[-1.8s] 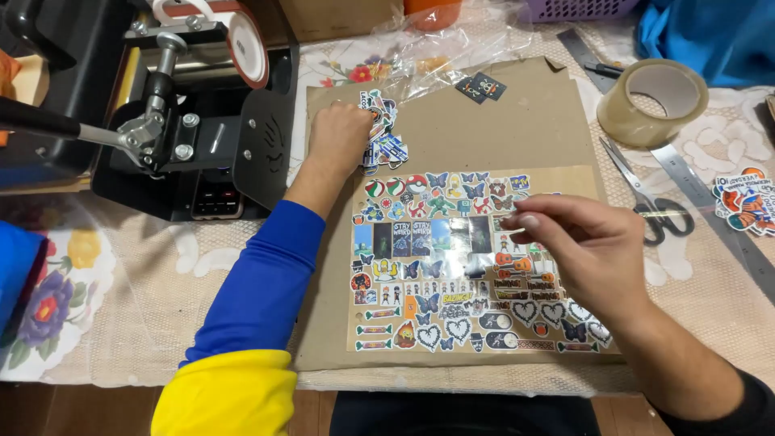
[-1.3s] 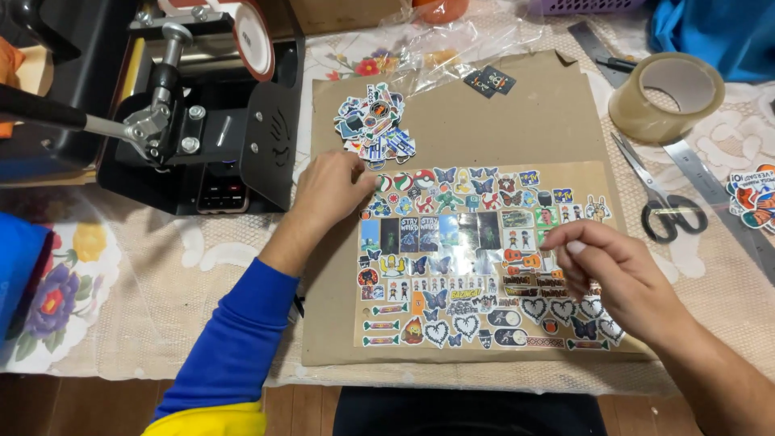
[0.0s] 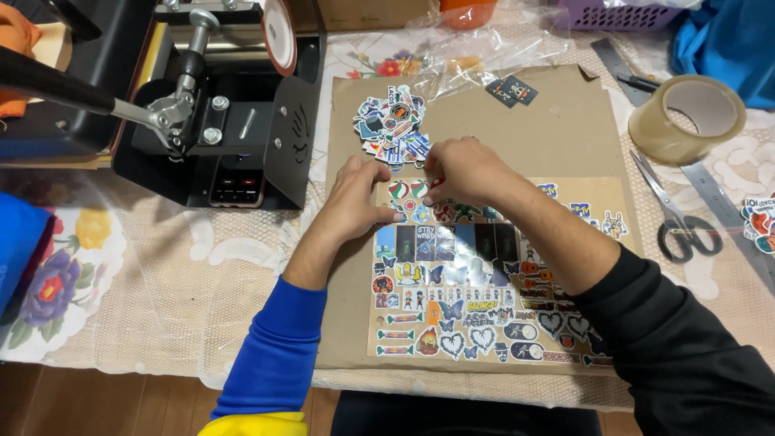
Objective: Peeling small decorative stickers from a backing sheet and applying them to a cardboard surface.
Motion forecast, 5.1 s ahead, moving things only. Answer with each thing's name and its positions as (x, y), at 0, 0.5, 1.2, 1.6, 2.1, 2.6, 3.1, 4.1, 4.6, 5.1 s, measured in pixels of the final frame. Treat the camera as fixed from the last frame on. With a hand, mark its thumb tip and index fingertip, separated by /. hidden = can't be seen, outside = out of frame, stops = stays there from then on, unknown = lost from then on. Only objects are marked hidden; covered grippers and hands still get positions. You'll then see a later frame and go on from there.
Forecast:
round volleyball sticker: (397, 190) (397, 190) (426, 177) (426, 177) (429, 177) (440, 169) (441, 206) (442, 209) (439, 206) (416, 160)
left hand: (399, 221)/(388, 179) (402, 198)/(398, 196) (430, 199)/(430, 190) (425, 197)/(427, 192) (419, 195)/(423, 190) (415, 195)/(421, 191) (437, 196)/(440, 196) (441, 200)/(446, 202) (430, 192)/(437, 196) (393, 149)/(399, 144)
right hand: (428, 195)/(431, 171) (428, 183)/(432, 176) (428, 187)/(429, 179) (434, 179)/(435, 182) (436, 177)/(437, 180) (447, 165)/(448, 172) (456, 200)/(454, 194) (458, 204)/(453, 208) (457, 207)/(455, 211) (560, 177)/(551, 178)

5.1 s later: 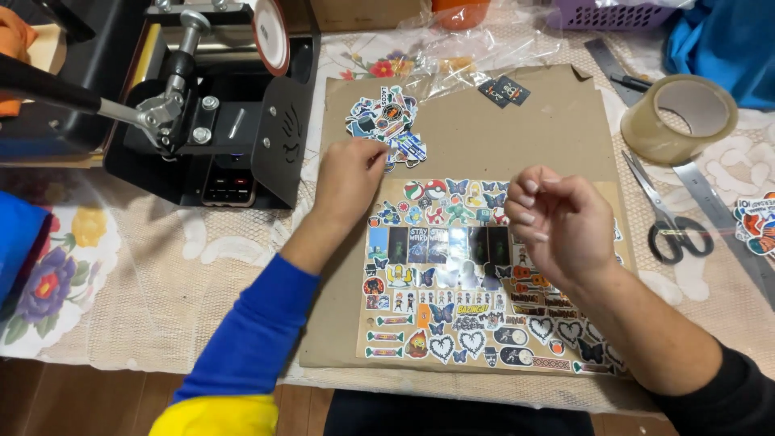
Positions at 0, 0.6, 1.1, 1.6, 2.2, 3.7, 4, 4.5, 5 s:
brown backing sheet with stickers: (492, 271) (492, 271) (492, 271) (492, 271) (492, 271) (513, 271) stops
round volleyball sticker: (404, 163) (378, 113) stops
round volleyball sticker: (413, 190) (413, 190) (413, 190) (413, 190) (413, 190) (437, 191) (443, 191) stops
left hand: (383, 154)/(389, 149) (401, 162)/(396, 155) (409, 207)/(403, 179) (418, 204)/(406, 179) (368, 161)/(357, 156) (439, 191)/(439, 193) (443, 205)/(442, 205) stops
right hand: (547, 183)/(539, 184) (540, 195)/(523, 178) (524, 201)/(502, 197) (521, 204)/(505, 190) (506, 211)/(496, 204) (438, 211)/(442, 185) (452, 203)/(452, 198) (456, 196)/(453, 197) (453, 193)/(454, 196)

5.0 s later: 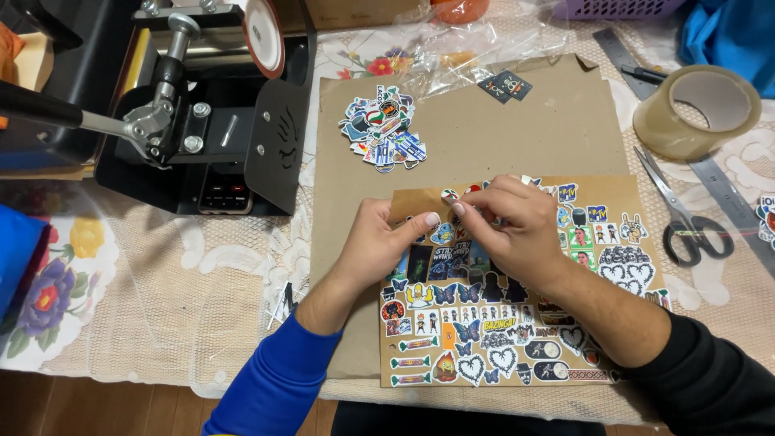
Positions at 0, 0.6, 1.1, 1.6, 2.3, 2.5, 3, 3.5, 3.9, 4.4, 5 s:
round volleyball sticker: (449, 196) (453, 197) (448, 206) (435, 205) (443, 213) stops
left hand: (441, 215)/(444, 214) (443, 215)/(444, 213) (427, 198)/(428, 194) (435, 206)/(440, 203) (440, 212)/(445, 203) (444, 217)/(446, 211) (436, 211)/(441, 213) (435, 212)/(441, 215) (431, 207)/(437, 211) (440, 214)/(439, 201) (436, 217)/(439, 212)
right hand: (456, 202)/(457, 205) (461, 196)/(461, 200) (459, 198)/(451, 210) (456, 206)/(447, 201) (455, 206)/(452, 209) (450, 218)/(448, 216) (448, 225)/(448, 222) (450, 226)/(449, 223) (455, 218)/(450, 217) (454, 210)/(447, 212) (460, 200)/(463, 207)

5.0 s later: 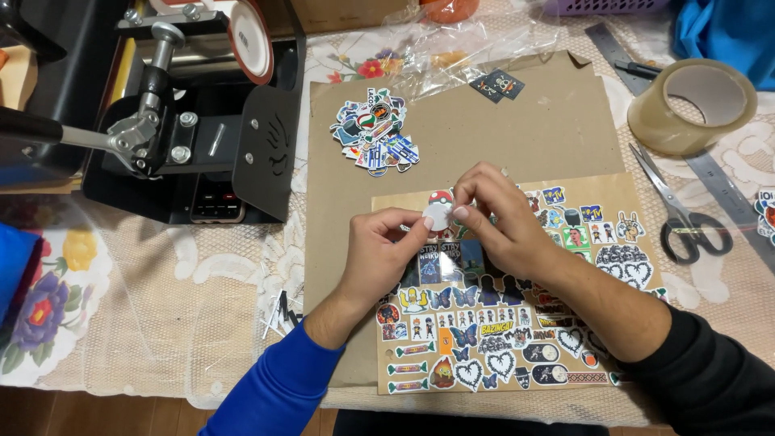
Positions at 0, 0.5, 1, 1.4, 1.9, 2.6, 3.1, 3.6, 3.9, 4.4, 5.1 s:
round volleyball sticker: (436, 217) (437, 215) (409, 178) (390, 152) (369, 124) stops
left hand: (431, 221)/(434, 216) (433, 221)/(436, 218) (382, 175)/(379, 172) (371, 137)/(368, 137) (426, 189)/(419, 187) (438, 191)/(423, 192) (428, 297)/(430, 201) (417, 301)/(418, 196) (417, 301)/(412, 192) (416, 298)/(418, 196) (494, 231)/(489, 163)
right hand: (454, 204)/(457, 211) (457, 193)/(452, 194) (501, 165)/(498, 186) (504, 171)/(491, 168) (493, 169)/(480, 147) (494, 182)/(489, 183) (649, 178)/(635, 176) (602, 204)/(627, 191) (587, 207)/(603, 200) (645, 213)/(635, 242) (646, 206)/(645, 230)

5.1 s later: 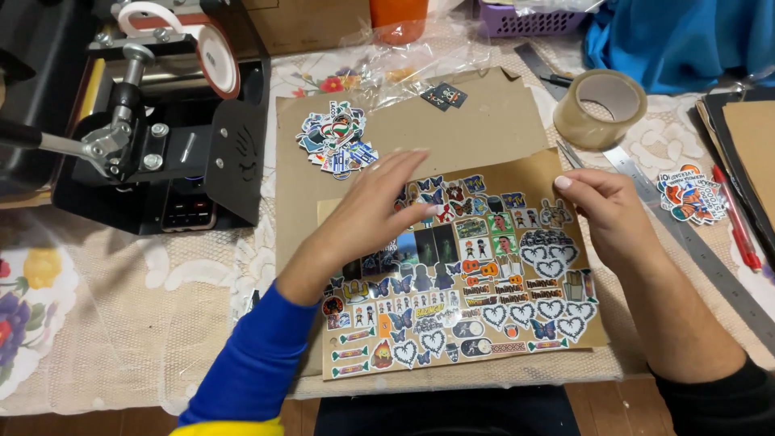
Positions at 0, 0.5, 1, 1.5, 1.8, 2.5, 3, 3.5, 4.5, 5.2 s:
brown backing sheet with stickers: (455, 264) (480, 240) (463, 267) (471, 276) (471, 275) (470, 267) stops
red and white Pokeball sticker: (394, 188) (394, 188) (381, 205) (387, 202) (392, 200) (414, 208) (412, 199) (409, 207) hidden (331, 148)
left hand: (435, 209)/(428, 153) (376, 191)/(381, 188) (379, 218)/(390, 203) (388, 223)/(398, 209) (386, 222)/(398, 206) (408, 211)/(404, 197) (410, 206)/(411, 203) (395, 205)/(402, 209) (320, 158)/(317, 156) (373, 185)/(369, 150)
right hand: (558, 183)/(560, 202) (618, 157)/(606, 159) (408, 216)/(401, 210) (396, 214)/(402, 212) (401, 203)/(409, 211) (427, 204)/(421, 211) (423, 208)/(416, 212) (418, 212)/(413, 215) (351, 143)/(348, 140) (387, 173)/(385, 185)

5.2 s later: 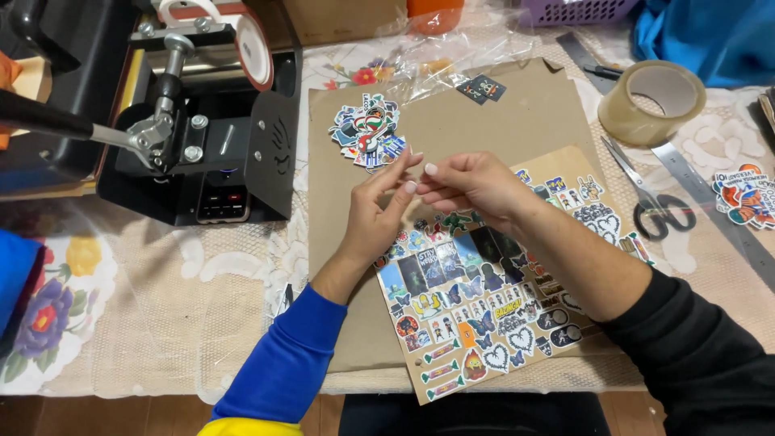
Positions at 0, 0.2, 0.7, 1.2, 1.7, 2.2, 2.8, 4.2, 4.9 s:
brown backing sheet with stickers: (504, 269) (504, 269) (504, 269) (504, 269) (505, 276) (504, 282) (499, 254) stops
dark blue butterfly sticker: (438, 201) (438, 201) (438, 201) (438, 201) (438, 201) (438, 201) (473, 190) (495, 168) (488, 175)
left hand: (414, 182)/(410, 145) (404, 192)/(391, 192) (428, 224)/(404, 196) (430, 231)/(412, 178) (418, 214)/(415, 167) (419, 214)/(417, 171) (456, 188)/(470, 112) (493, 168)/(496, 169) (481, 165)/(487, 171)
right hand: (426, 170)/(421, 181) (459, 177)/(448, 181) (464, 187)/(450, 179) (461, 192)/(455, 190) (457, 202)/(452, 195) (454, 207)/(453, 201) (467, 192)/(488, 203) (496, 170)/(504, 159) (496, 171)/(497, 175)

